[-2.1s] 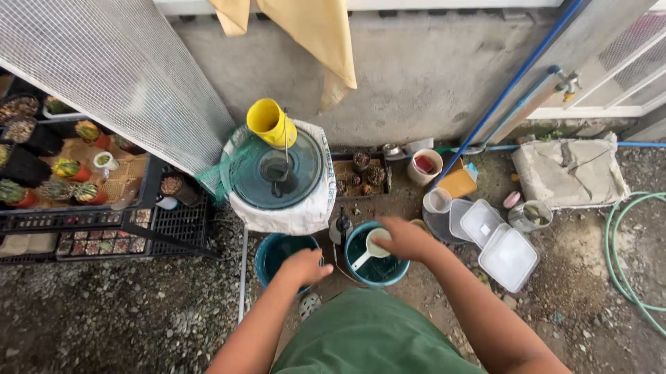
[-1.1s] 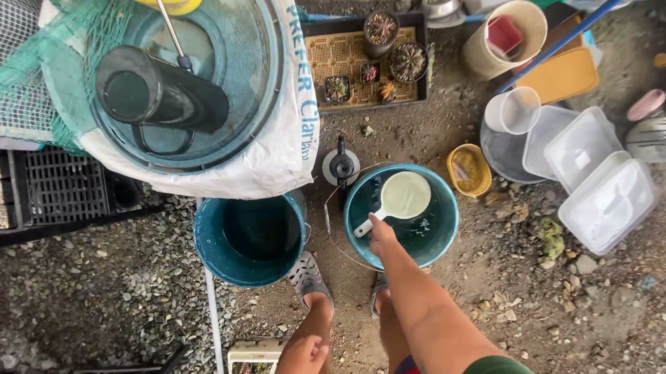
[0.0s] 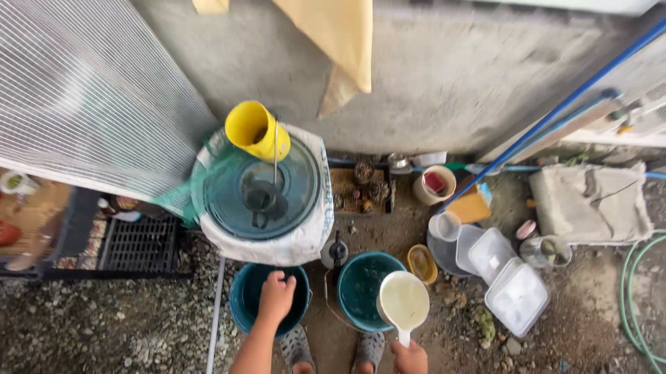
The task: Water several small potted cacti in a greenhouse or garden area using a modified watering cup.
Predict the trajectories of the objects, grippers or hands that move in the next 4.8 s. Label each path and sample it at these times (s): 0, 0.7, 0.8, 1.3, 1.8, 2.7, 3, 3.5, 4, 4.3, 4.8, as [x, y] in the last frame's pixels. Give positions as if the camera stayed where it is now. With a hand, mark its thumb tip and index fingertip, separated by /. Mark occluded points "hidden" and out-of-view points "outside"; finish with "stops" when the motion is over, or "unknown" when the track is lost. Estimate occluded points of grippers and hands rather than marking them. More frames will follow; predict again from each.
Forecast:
white plastic water dipper: [404, 301] [358, 255] [349, 246] [335, 229] [376, 273] [510, 326] [520, 329] [529, 329] [535, 329] [535, 323] [537, 317]
dark watering cup with long thin spout: [263, 198] [263, 198] [263, 198] [268, 206] [315, 260] [416, 295] [423, 297] [427, 301] [429, 299] stops
left hand: [293, 277]/[282, 274] [262, 237]/[242, 230] [267, 227]/[244, 219] [275, 219]/[268, 228] [310, 291]/[293, 294] [425, 338]/[404, 339] [437, 341]/[417, 340] [437, 346]/[417, 347] [437, 343]/[415, 348] stops
right hand: [395, 343]/[395, 348] [354, 319]/[356, 320] [348, 302]/[349, 304] [339, 281]/[338, 280] [372, 337]/[378, 343] outside outside outside outside outside outside

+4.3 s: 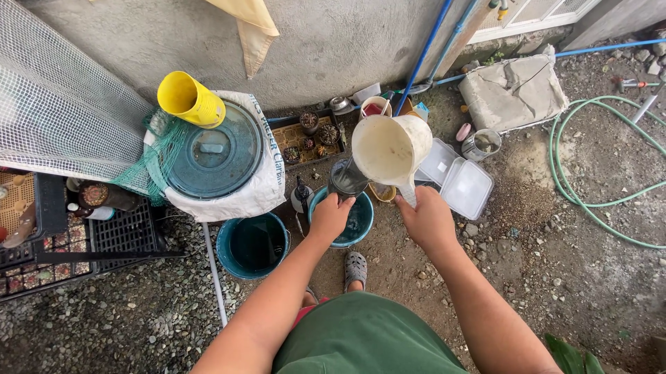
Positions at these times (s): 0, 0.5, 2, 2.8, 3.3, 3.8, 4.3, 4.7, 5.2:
white plastic water dipper: [389, 152] [388, 147] [348, 214] [335, 233] [335, 233] hidden hidden hidden hidden
dark watering cup with long thin spout: [347, 178] [348, 176] [308, 189] [242, 252] outside outside outside outside outside
left hand: [352, 199]/[340, 210] [352, 198]/[341, 208] [316, 211]/[310, 217] [260, 273]/[256, 275] outside outside outside outside outside
right hand: [395, 199]/[412, 205] [396, 194]/[413, 203] [358, 229]/[359, 238] [268, 208]/[255, 214] [94, 350]/[87, 349] outside outside outside outside

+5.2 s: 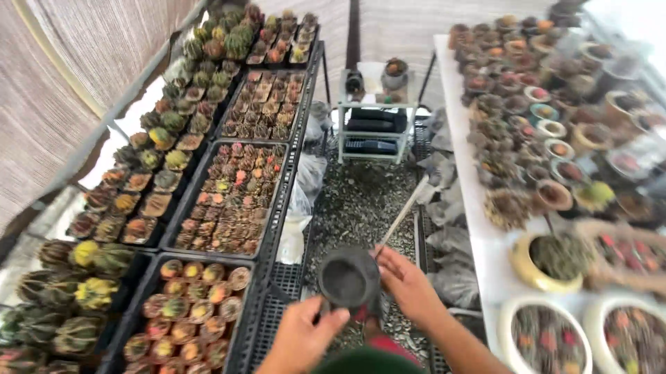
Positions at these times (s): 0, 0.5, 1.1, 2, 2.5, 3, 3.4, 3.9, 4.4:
dark watering cup with long thin spout: [349, 279] [342, 107] [296, 33] outside outside outside outside outside outside
left hand: [342, 316]/[340, 315] [347, 118]/[345, 125] [301, 33]/[302, 36] outside outside outside outside outside outside
right hand: [381, 266]/[373, 246] [364, 102]/[355, 95] [313, 33]/[307, 30] outside/[260, 3] outside/[257, 5] outside/[255, 3] outside/[257, 3] outside outside

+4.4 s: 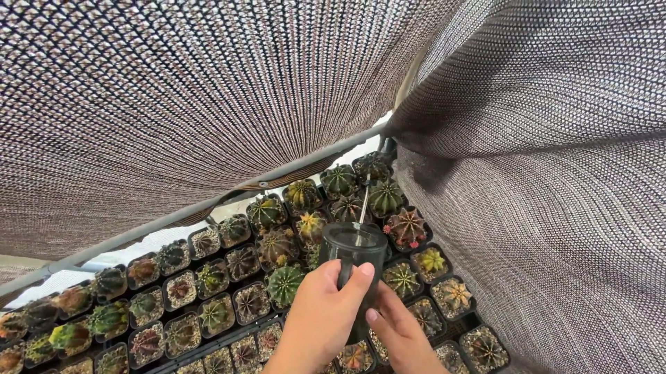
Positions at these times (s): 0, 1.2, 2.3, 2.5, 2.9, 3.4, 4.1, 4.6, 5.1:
dark watering cup with long thin spout: [354, 265] [352, 276] [334, 272] [329, 267] [343, 284] [363, 276] [347, 306] [350, 331] [364, 335]
left hand: [366, 268]/[365, 289] [349, 268]/[357, 288] [328, 258]/[338, 275] [323, 253]/[333, 271] [336, 267]/[345, 285] [357, 254]/[367, 275] [341, 290]/[347, 313] [343, 317]/[350, 339] [357, 322]/[365, 345]
right hand: [369, 313]/[368, 281] [360, 307]/[364, 255] [344, 298]/[350, 242] [340, 292]/[348, 237] [354, 308]/[360, 252] [373, 297]/[380, 244] [357, 333]/[365, 274] [360, 362]/[373, 295] [373, 370]/[386, 300]

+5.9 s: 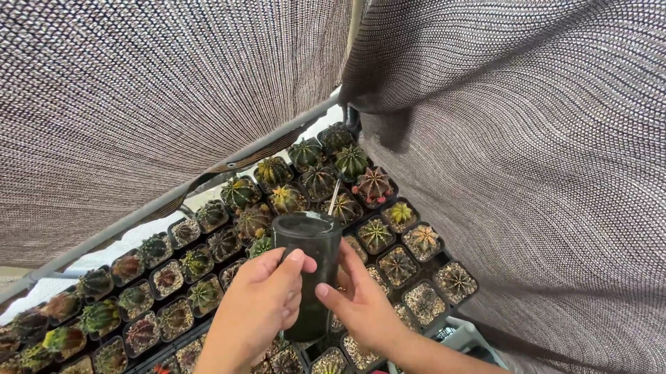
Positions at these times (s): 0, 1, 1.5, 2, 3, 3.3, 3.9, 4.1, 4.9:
dark watering cup with long thin spout: [309, 268] [267, 281] [304, 264] [303, 262] [309, 313] [314, 313] [336, 302] [332, 307] [296, 298]
left hand: [297, 256]/[308, 272] [253, 254]/[266, 271] [291, 246]/[302, 264] [290, 243]/[303, 264] [291, 317]/[302, 321] [301, 320]/[310, 321] [319, 307]/[332, 307] [316, 312]/[330, 310] [278, 296]/[294, 298]
right hand: [320, 290]/[332, 239] [281, 294]/[302, 240] [314, 292]/[331, 234] [315, 289]/[329, 231] [321, 353]/[332, 279] [327, 352]/[335, 280] [346, 341]/[352, 271] [343, 346]/[348, 276] [308, 329]/[316, 262]

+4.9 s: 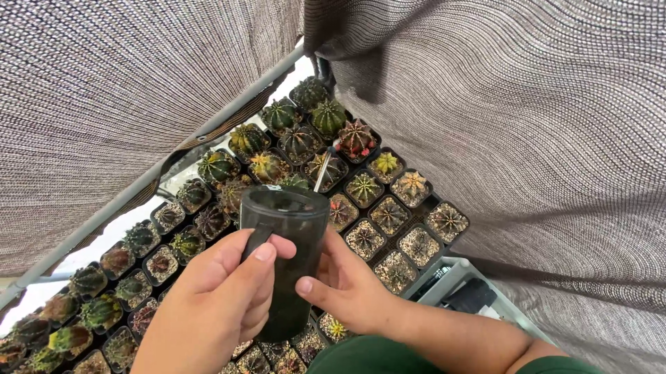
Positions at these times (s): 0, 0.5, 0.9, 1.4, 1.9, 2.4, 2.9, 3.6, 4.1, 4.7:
dark watering cup with long thin spout: [285, 255] [290, 250] [295, 259] [318, 266] [333, 251] [323, 229] [317, 228] [292, 272] [267, 326] [243, 344]
left hand: [265, 254]/[283, 255] [274, 249]/[294, 253] [278, 260]/[292, 260] [305, 270]/[318, 269] [320, 255]/[332, 255] [306, 229]/[321, 230] [301, 227]/[314, 227] [268, 273]/[286, 270] [240, 331]/[253, 325] [220, 353]/[240, 345]
right hand: [301, 282]/[302, 218] [307, 282]/[306, 217] [312, 290]/[312, 224] [334, 299]/[332, 230] [348, 285]/[344, 218] [343, 260]/[336, 195] [337, 258]/[330, 195] [312, 303]/[308, 227] [283, 367]/[278, 281] outside/[258, 293]

